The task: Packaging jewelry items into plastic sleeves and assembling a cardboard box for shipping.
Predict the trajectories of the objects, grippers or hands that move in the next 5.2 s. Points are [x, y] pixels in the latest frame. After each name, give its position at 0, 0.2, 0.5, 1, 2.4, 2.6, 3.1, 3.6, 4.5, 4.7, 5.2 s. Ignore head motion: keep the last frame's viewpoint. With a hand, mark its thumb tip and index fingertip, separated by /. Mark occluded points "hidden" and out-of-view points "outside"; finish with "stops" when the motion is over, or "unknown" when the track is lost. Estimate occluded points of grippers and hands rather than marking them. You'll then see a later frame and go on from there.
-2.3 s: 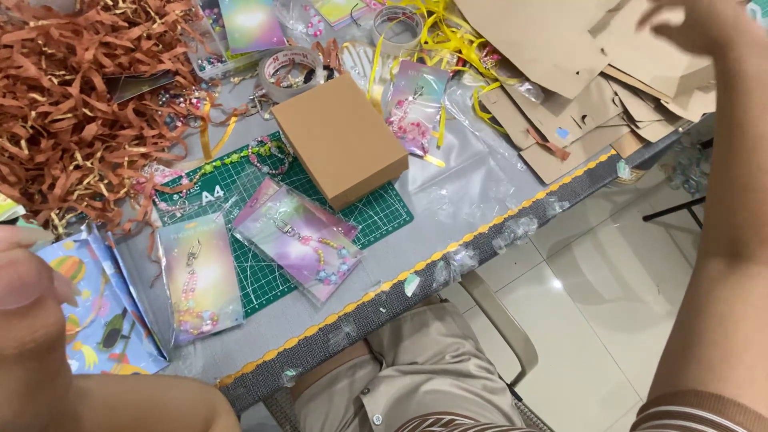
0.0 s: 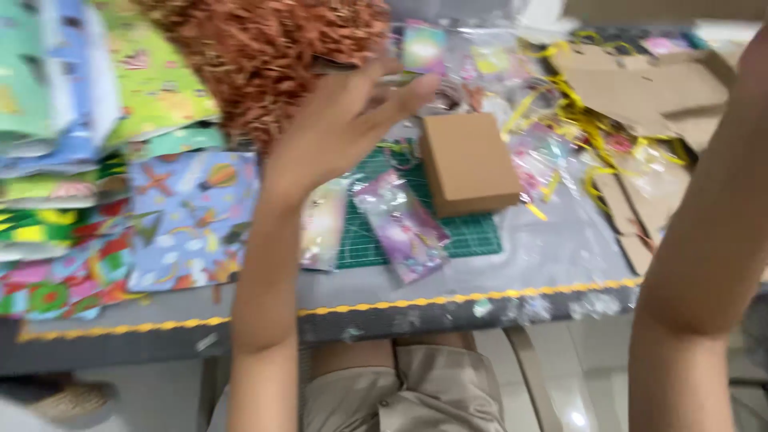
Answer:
brown cardboard box blank with hinged lid: hidden [532, 52] [480, 33] [441, 97] [390, 123] [508, 79] [411, 127] [394, 126] [400, 170] [403, 175] [403, 178]
left hand: [427, 96]/[411, 67] [355, 32]/outside outside [203, 23]/outside [413, 221]/[371, 138] [465, 149]/[420, 54] [299, 82]/[268, 28] [279, 94]/[258, 37] [300, 35]/[308, 33] [309, 24]/[267, 71] [297, 25]/[262, 74]

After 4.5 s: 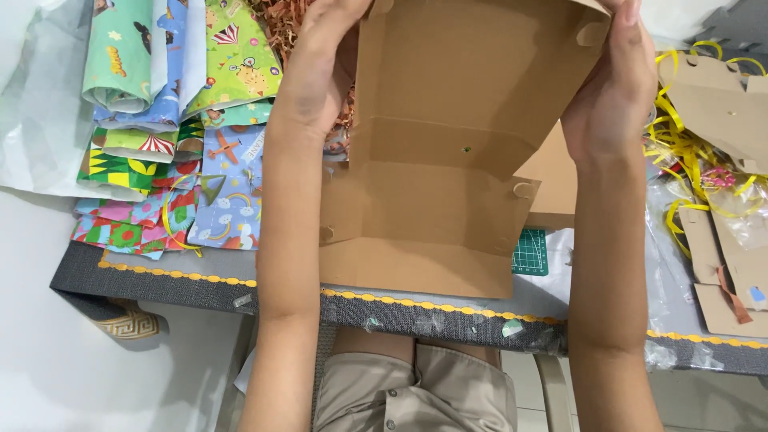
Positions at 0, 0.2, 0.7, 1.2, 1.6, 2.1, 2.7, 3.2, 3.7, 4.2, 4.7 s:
brown cardboard box blank with hinged lid: [450, 150] [453, 156] [452, 159] [485, 150] [472, 160] [467, 149] [462, 187] [454, 153] [571, 149] [559, 142] [384, 131]
left hand: outside outside/[333, 32] outside/[325, 32] [379, 1]/[381, 2] outside/[362, 43] outside/[353, 37] [412, 14]/[429, 36] [350, 11]/[373, 19] [455, 55]/outside [402, 104]/[456, 20] [341, 41]/[340, 19]
right hand: [631, 8]/outside outside outside outside outside outside [585, 18]/outside [410, 266]/[519, 54] [622, 198]/[615, 172] unknown

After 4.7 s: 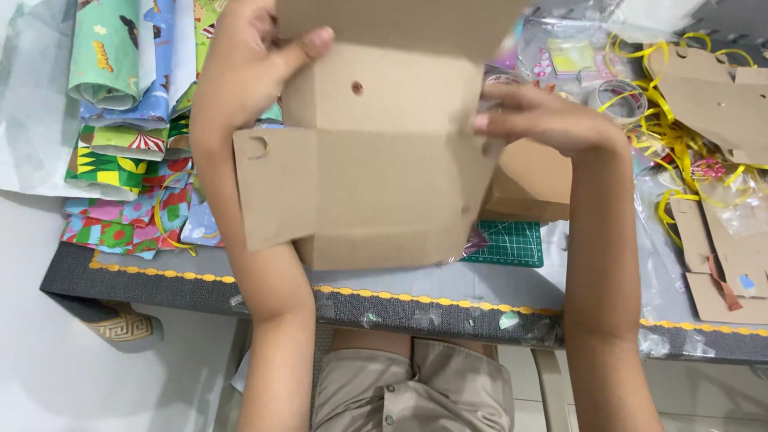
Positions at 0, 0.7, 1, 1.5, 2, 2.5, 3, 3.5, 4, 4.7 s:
brown cardboard box blank with hinged lid: [378, 126] [347, 154] [350, 190] [354, 191] [359, 193] [359, 196] [359, 195] [357, 195] [371, 195] [371, 183]
left hand: [332, 33]/[330, 11] [276, 92]/[236, 90] [425, 306]/[424, 267] [457, 315]/[448, 286] [464, 301]/[444, 280] [443, 292]/[442, 282] [447, 309]/[448, 298] [444, 337]/[431, 284] [446, 331]/[434, 308] [393, 233]/[384, 250]
right hand: [479, 115]/[474, 105] [461, 166]/[447, 164] [467, 213]/[431, 187] [443, 237]/[429, 239] [442, 245]/[438, 248] [439, 242]/[437, 246] [438, 243]/[436, 246] [438, 245]/[435, 247] [434, 258]/[428, 255] [439, 253]/[429, 249]

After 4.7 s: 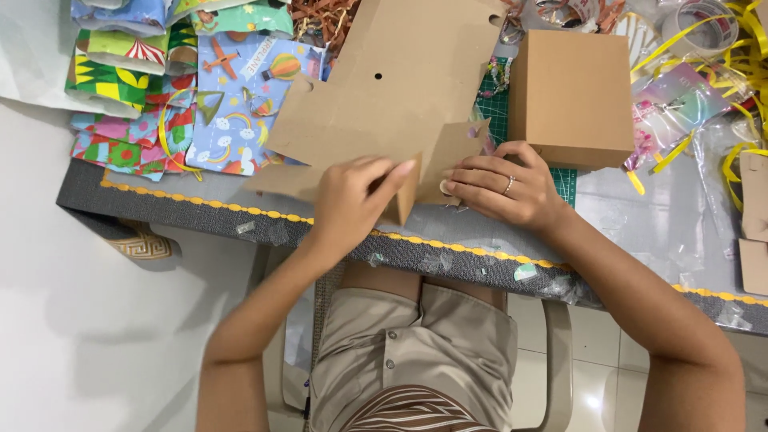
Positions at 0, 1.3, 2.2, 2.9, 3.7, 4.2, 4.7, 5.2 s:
left hand: [411, 168]/[400, 187] [434, 181]/[431, 186] [435, 183]/[436, 180] [432, 180]/[435, 181] [435, 182]/[440, 182] [428, 190]/[435, 188] [426, 188]/[426, 187] [424, 183]/[425, 178]
right hand: [459, 193]/[449, 189] [461, 190]/[453, 188] [459, 194]/[452, 192] [466, 197]/[463, 199] [461, 200]/[460, 200] [453, 193]/[446, 190] [460, 182]/[452, 183] [473, 166]/[458, 158]

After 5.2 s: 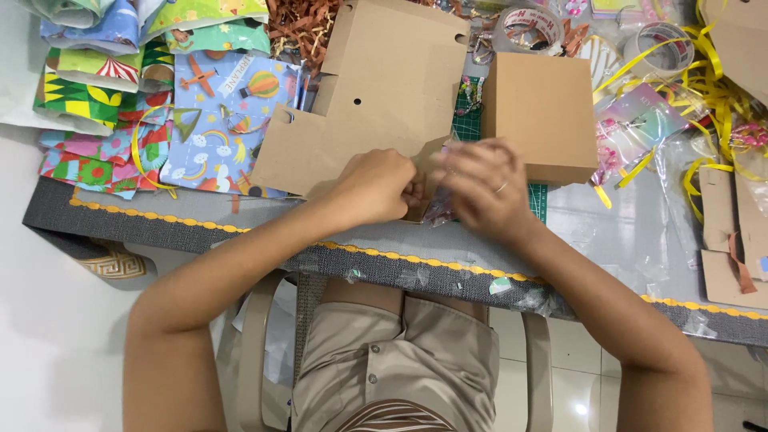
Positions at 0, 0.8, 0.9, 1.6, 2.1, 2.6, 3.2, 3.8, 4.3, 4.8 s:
brown cardboard box blank with hinged lid: [370, 118] [371, 108] [376, 108] [362, 153] [353, 178] [367, 155] [360, 157] [350, 168] [350, 171] [368, 160]
left hand: [401, 200]/[403, 194] [454, 112]/[423, 101] [445, 107]/[421, 106] [414, 186]/[422, 168] [426, 192]/[423, 182] [412, 192]/[433, 164] [415, 215]/[426, 184] [332, 141]/[303, 91] [282, 139]/[284, 127] [306, 201]/[291, 178]
right hand: [447, 184]/[432, 176] [452, 145]/[443, 145] [451, 146]/[445, 149] [444, 182]/[441, 190] [445, 192]/[453, 194] [445, 173]/[449, 184] [439, 187]/[431, 189] [443, 191]/[429, 190] [454, 211]/[444, 196] [415, 236]/[416, 227]

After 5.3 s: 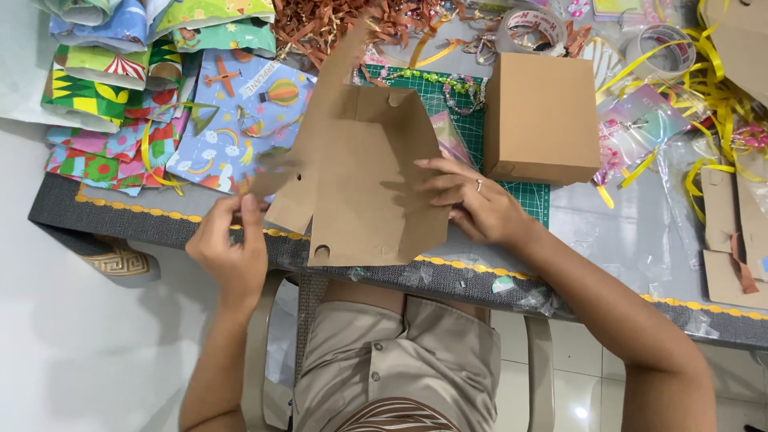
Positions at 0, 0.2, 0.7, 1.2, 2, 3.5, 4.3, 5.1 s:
brown cardboard box blank with hinged lid: [348, 168] [308, 159] [370, 160] [319, 158] [317, 163] [329, 156] [329, 161] [326, 173]
left hand: [245, 194]/[257, 202] [245, 225]/[260, 237] [372, 235]/[340, 187] [260, 207]/[219, 199] [391, 233]/[390, 189] [407, 204]/[419, 197] [410, 210]/[425, 203] [402, 213]/[424, 195]
right hand: [440, 217]/[427, 203] [441, 210]/[429, 202] [429, 214]/[432, 207] [430, 200]/[427, 198] [411, 220]/[399, 212] [430, 226]/[428, 231] [424, 227]/[422, 234] [434, 206]/[427, 208]

